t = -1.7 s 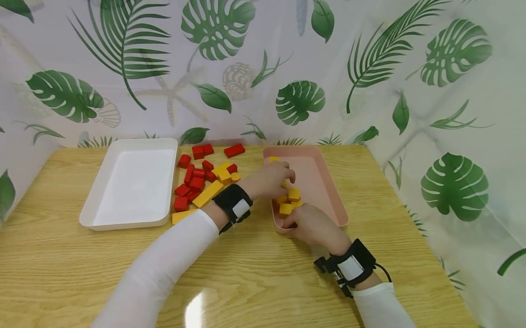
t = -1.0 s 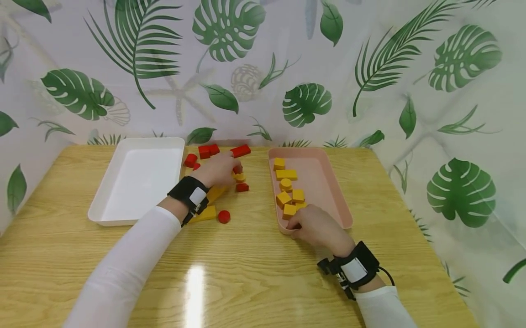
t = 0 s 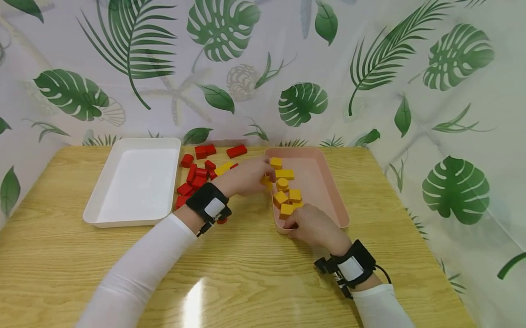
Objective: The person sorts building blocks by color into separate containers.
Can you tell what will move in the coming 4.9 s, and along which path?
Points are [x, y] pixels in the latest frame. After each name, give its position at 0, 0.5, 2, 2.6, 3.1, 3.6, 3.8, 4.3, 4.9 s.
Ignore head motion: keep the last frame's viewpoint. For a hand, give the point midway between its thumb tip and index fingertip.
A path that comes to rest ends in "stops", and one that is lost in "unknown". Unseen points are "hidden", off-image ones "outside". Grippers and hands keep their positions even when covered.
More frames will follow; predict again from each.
yellow cube block: [265, 180] [290, 199] stops
small rounded yellow block: [237, 177] [237, 177] [239, 175] hidden hidden [283, 181] stops
left hand: [277, 184] [299, 202] [254, 176] [254, 180] [267, 179] [293, 183] [295, 183] [278, 177] [237, 184]

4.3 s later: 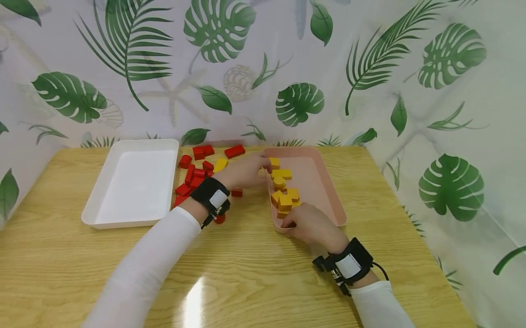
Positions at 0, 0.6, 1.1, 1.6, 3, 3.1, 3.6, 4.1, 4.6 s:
long yellow block: [206, 195] [206, 195] [208, 200] hidden [305, 184] stops
flat yellow rectangular block: [220, 165] [220, 165] [220, 165] [220, 165] [220, 165] [220, 165] [235, 163] [249, 161] [261, 159]
left hand: [276, 176] [235, 184] [237, 186] [279, 179] [315, 173] [306, 168] [253, 162] [241, 167] [268, 165]

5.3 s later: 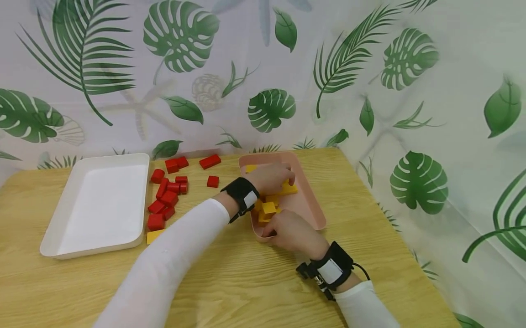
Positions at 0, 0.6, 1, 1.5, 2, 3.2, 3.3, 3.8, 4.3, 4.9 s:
long yellow block: [155, 237] [155, 237] [155, 237] [167, 234] [179, 223] [286, 183] [286, 183] [277, 181] stops
left hand: [293, 183] [285, 181] [235, 192] [199, 228] [209, 219] [295, 181] [295, 179] [224, 195] [156, 229] [151, 238]

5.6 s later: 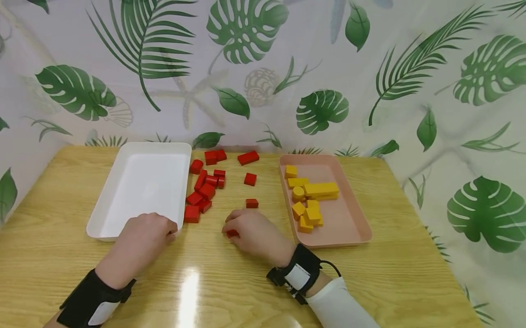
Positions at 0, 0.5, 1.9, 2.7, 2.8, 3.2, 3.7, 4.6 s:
red cylinder block: [232, 232] [188, 216] [164, 211] stops
red triangular block: [205, 205] [205, 205] [205, 205] [203, 202] [201, 196] [167, 192] [163, 197] [169, 197]
right hand: [238, 229] [204, 211] [209, 196] [217, 204] [214, 199] [185, 194] [183, 198] [196, 208]

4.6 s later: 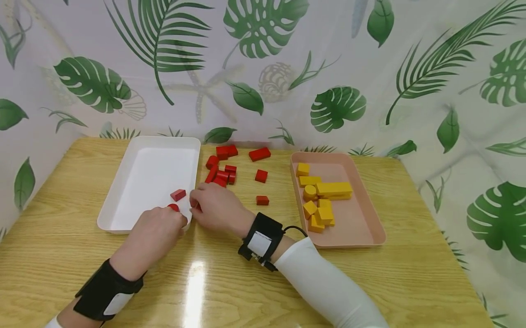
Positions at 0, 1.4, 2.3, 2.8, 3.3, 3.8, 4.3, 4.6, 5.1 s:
red cube block: [194, 210] [185, 201] [189, 200] stops
small red wedge block: [262, 200] [262, 200] [258, 201] [256, 201] [246, 195] [182, 200] [180, 202] [179, 204] [177, 206]
right hand: [207, 204] [197, 198] [231, 190] [265, 201] [250, 195] [194, 195] [186, 203] [187, 204] [224, 174]

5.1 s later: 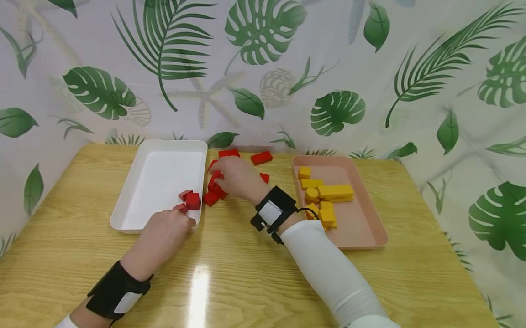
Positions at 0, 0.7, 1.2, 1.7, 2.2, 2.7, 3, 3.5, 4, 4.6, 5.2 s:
red square block: [265, 178] [259, 178] [242, 170] [184, 188] [166, 199] [170, 202] stops
red rectangular block: [261, 158] [261, 158] [261, 158] [261, 158] [261, 158] [261, 158] [261, 158] [256, 156] [237, 149] [175, 177] [172, 185]
right hand: [226, 177] [268, 180] [250, 173] [195, 188] [179, 199] [188, 189] [226, 160] [262, 160] [246, 153] [189, 178] [186, 180]

